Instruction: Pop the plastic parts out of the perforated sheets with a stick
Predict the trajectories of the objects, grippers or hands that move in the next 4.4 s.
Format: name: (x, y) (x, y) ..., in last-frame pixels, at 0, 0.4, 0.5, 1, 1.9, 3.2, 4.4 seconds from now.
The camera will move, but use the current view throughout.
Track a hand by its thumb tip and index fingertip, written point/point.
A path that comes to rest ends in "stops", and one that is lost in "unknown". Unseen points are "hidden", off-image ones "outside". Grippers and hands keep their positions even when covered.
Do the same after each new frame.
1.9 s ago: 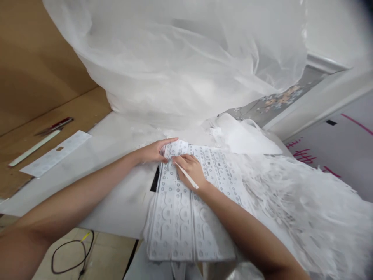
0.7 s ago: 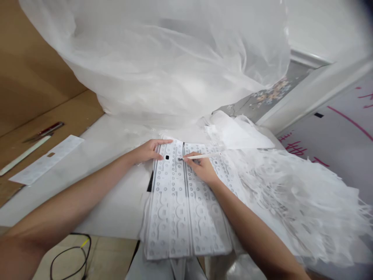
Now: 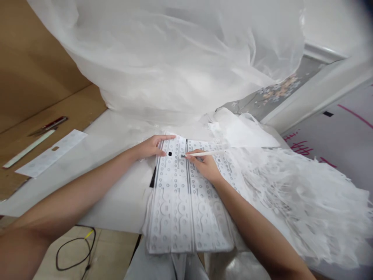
white stick tool: (204, 153) (199, 159) (195, 168) (197, 160) (186, 162) (181, 184) (190, 163)
stack of white perforated plastic sheets: (189, 190) (189, 190) (188, 189) (187, 185) (181, 185) stops
left hand: (169, 156)/(176, 137) (169, 155)/(176, 136) (168, 155)/(175, 136) (169, 155)/(176, 135) (163, 162)/(177, 140) stops
right hand: (189, 155)/(186, 155) (186, 158)/(182, 158) (184, 161)/(180, 160) (187, 154)/(183, 154) (171, 164)/(168, 165) (170, 169)/(167, 170) (171, 164)/(168, 164)

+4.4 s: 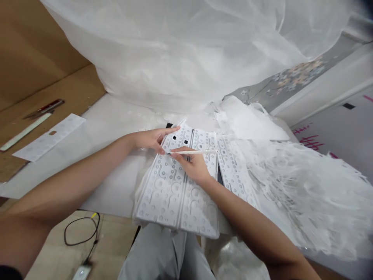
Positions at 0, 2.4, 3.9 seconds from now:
white stick tool: (194, 152) (183, 166) (198, 154)
right hand: (174, 153)/(171, 153) (179, 152)/(172, 152) (183, 158)/(181, 159)

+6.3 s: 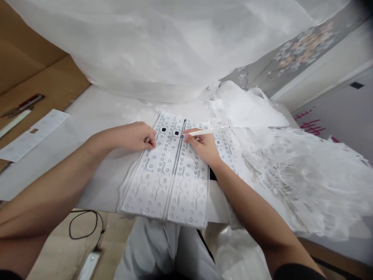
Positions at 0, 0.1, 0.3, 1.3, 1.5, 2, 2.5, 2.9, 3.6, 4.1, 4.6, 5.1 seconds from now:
white stick tool: (205, 131) (205, 132) (205, 132) (204, 131) (205, 132) (204, 131) (204, 130) (204, 130) (214, 133) (211, 145) stops
left hand: (151, 146)/(155, 151) (150, 146)/(155, 151) (150, 145)/(155, 151) (152, 149)/(150, 153) (163, 148)/(164, 152) (160, 147)/(165, 153) (164, 150)/(169, 151) (156, 119)/(149, 126) (167, 114)/(160, 125) (192, 134)/(192, 134) (192, 132)/(191, 134) (187, 137)/(193, 137)
right hand: (186, 134)/(183, 134) (186, 134)/(183, 134) (186, 134)/(183, 134) (185, 134)/(182, 135) (185, 134)/(182, 135) (185, 134)/(182, 135) (185, 134)/(182, 135) (186, 134)/(183, 133) (196, 132)/(191, 129) (194, 151)/(192, 151) (192, 154)/(191, 157) (191, 155)/(190, 158)

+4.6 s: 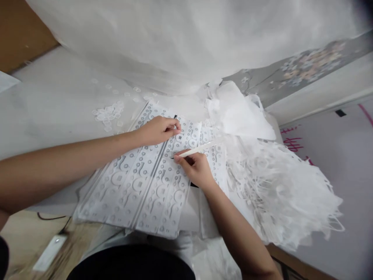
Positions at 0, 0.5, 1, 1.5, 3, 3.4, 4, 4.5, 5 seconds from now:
white stick tool: (194, 151) (195, 151) (198, 152) (194, 164) (218, 140) (215, 139) (212, 148) (215, 151) (213, 154)
left hand: (180, 132)/(179, 134) (174, 136)/(181, 137) (169, 154)/(191, 139) (170, 157)/(189, 144) (172, 157)/(179, 148) (168, 154)/(172, 156) (169, 156)/(172, 155) (168, 153)/(168, 153) (170, 157)/(170, 158)
right hand: (176, 157)/(174, 159) (175, 158)/(173, 160) (176, 158)/(174, 158) (174, 162)/(171, 161) (201, 140)/(195, 140) (197, 140)/(193, 139) (199, 144)/(197, 141) (203, 148)/(198, 144) (200, 149)/(196, 141)

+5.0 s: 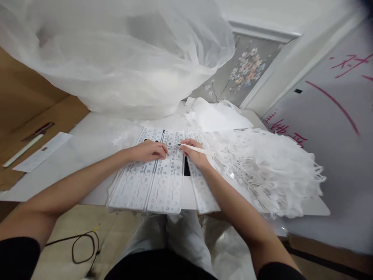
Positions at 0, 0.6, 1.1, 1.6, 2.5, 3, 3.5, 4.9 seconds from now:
white stick tool: (194, 148) (202, 154) (201, 155) (201, 155) (192, 176) (196, 164) (203, 156) (186, 174)
left hand: (164, 157)/(165, 159) (166, 156)/(165, 160) (166, 153)/(167, 158) (165, 155)/(169, 158) (165, 170)/(175, 162) (164, 169)/(175, 160) (165, 155)/(169, 158) (167, 144)/(170, 139)
right hand: (183, 146)/(180, 142) (183, 153)/(183, 152) (183, 157)/(181, 157) (182, 157)/(180, 157) (182, 160)/(177, 159) (186, 152)/(182, 151) (185, 152)/(184, 148) (179, 156)/(179, 160)

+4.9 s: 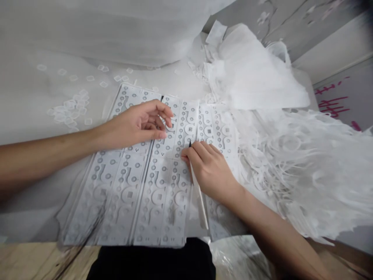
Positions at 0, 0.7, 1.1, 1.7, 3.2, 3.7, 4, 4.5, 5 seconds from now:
white stick tool: (198, 192) (218, 187) (267, 163) (212, 106) (229, 118) (206, 157) (257, 121) (284, 180) (265, 230)
left hand: (167, 134)/(172, 121) (168, 155)/(178, 150) (172, 169)/(166, 162) (168, 169)/(175, 148) (169, 167)/(179, 150) (169, 169)/(181, 151) (170, 173)/(187, 156) (130, 247)/(153, 225) (126, 237)/(154, 236)
right hand: (187, 156)/(186, 159) (199, 153)/(195, 155) (247, 123)/(228, 125) (180, 117)/(179, 119) (199, 129)/(196, 130) (196, 138)/(187, 136) (234, 112)/(229, 104) (284, 173)/(273, 159) (246, 220)/(235, 203)

